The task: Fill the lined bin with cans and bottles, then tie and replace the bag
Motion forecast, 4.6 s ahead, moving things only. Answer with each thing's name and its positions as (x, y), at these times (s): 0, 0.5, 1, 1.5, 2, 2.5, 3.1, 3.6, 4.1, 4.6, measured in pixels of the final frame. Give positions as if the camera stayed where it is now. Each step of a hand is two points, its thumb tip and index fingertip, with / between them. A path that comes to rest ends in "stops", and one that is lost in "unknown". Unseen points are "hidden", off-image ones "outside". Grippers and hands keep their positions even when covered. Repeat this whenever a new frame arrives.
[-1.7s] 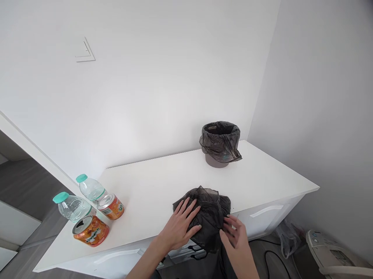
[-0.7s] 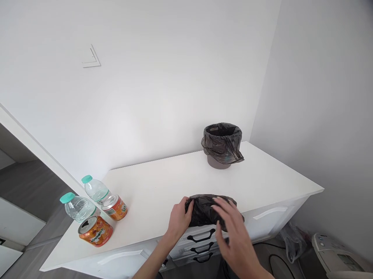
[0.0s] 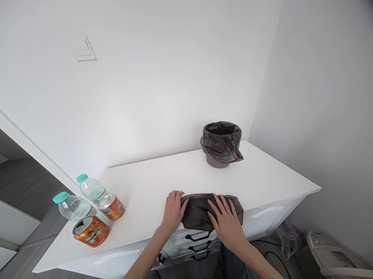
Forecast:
folded black plastic bag: (211, 211) (210, 209) (220, 189) (232, 184) stops
left hand: (186, 200)/(186, 196) (173, 197)/(174, 197) (173, 197)/(174, 199) (174, 198)/(175, 201) (174, 200)/(175, 204) (160, 216)/(161, 217) (161, 213)/(162, 215) stops
right hand: (209, 215)/(208, 200) (202, 222)/(198, 204) (217, 195)/(211, 188) (227, 183)/(225, 173) (217, 191)/(216, 177) (198, 200)/(195, 189) stops

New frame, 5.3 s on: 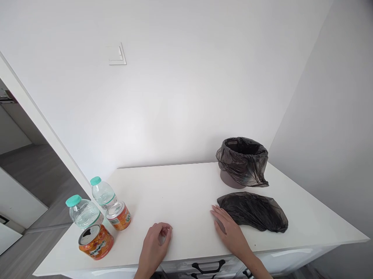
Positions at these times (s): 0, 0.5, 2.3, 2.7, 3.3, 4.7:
clear bottle with teal cap: (104, 194) (104, 194) hidden (132, 177) (201, 183) (203, 183)
right hand: (216, 222)/(210, 211) (216, 222)/(210, 211) (219, 222)/(212, 217) (219, 222)/(212, 218) (221, 221)/(213, 216) (221, 222)/(214, 219)

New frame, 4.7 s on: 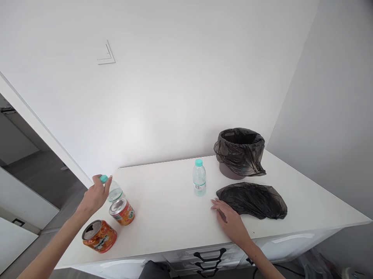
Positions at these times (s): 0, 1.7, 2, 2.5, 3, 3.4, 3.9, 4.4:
orange soda can: (122, 212) (143, 210) (187, 207) (194, 208) stops
opened orange soda can: (100, 236) (100, 236) (100, 236) (100, 236) (139, 221) (175, 211) stops

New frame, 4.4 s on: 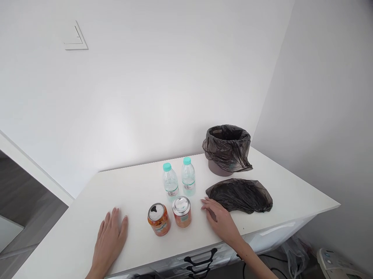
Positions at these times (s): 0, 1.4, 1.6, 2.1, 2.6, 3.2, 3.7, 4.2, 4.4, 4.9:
mauve plastic bin: (225, 157) (225, 157) (225, 157) (225, 157) (225, 157) (223, 157) (207, 162) (201, 167) (199, 174) (198, 181)
black bin liner bag: (227, 146) (227, 146) (227, 146) (227, 146) (227, 146) (225, 147) (208, 152) (204, 156) (200, 164) (197, 168)
clear bottle with teal cap: (188, 176) (188, 176) (188, 176) (188, 176) (188, 176) (188, 176) (188, 176) (181, 158) (178, 134) hidden
left hand: (125, 221)/(117, 211) (123, 224)/(120, 214) (123, 225)/(120, 214) (123, 224)/(120, 213) (123, 225)/(121, 214) (122, 221)/(122, 208) (191, 170)/(187, 161) (185, 158)/(180, 146) (171, 126)/(158, 106) (171, 164)/(169, 155)
right hand: (209, 213)/(201, 212) (209, 215)/(202, 205) (206, 210)/(201, 195) (203, 155)/(202, 138) (225, 146)/(225, 135) (223, 146)/(222, 138) (207, 151)/(205, 150) (204, 157)/(202, 156) (207, 165)/(203, 163) (209, 174)/(205, 170)

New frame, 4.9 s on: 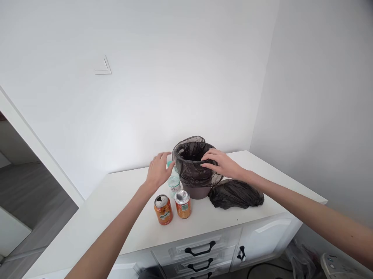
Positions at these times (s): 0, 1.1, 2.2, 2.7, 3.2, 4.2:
clear bottle with teal cap: (174, 179) (204, 150) stops
orange soda can: (183, 205) (183, 205) (183, 205) (183, 206) (192, 142) (193, 151)
opened orange soda can: (163, 210) (163, 210) (186, 151) (195, 158) hidden hidden
left hand: (174, 159)/(172, 152) (172, 168)/(168, 159) (185, 143)/(178, 129) (168, 174)/(168, 172) (166, 192)/(167, 189) (150, 206)/(147, 198)
right hand: (203, 164)/(201, 163) (201, 165)/(200, 163) (204, 141)/(201, 136) (184, 213)/(176, 199) (196, 150)/(196, 132) (197, 165)/(202, 162)

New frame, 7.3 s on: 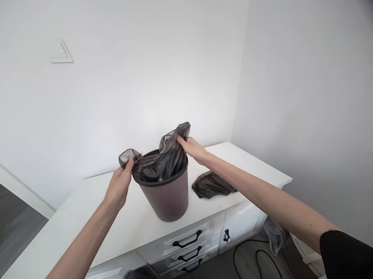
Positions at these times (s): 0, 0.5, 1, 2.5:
black bin liner bag: (161, 163) (158, 162) (156, 163) (155, 169)
left hand: (136, 158)/(143, 158) (135, 134)/(135, 139) (162, 158)/(141, 130) (153, 147)/(156, 153)
right hand: (174, 136)/(171, 142) (160, 132)/(166, 136) (145, 136)/(148, 153) (168, 167)/(166, 175)

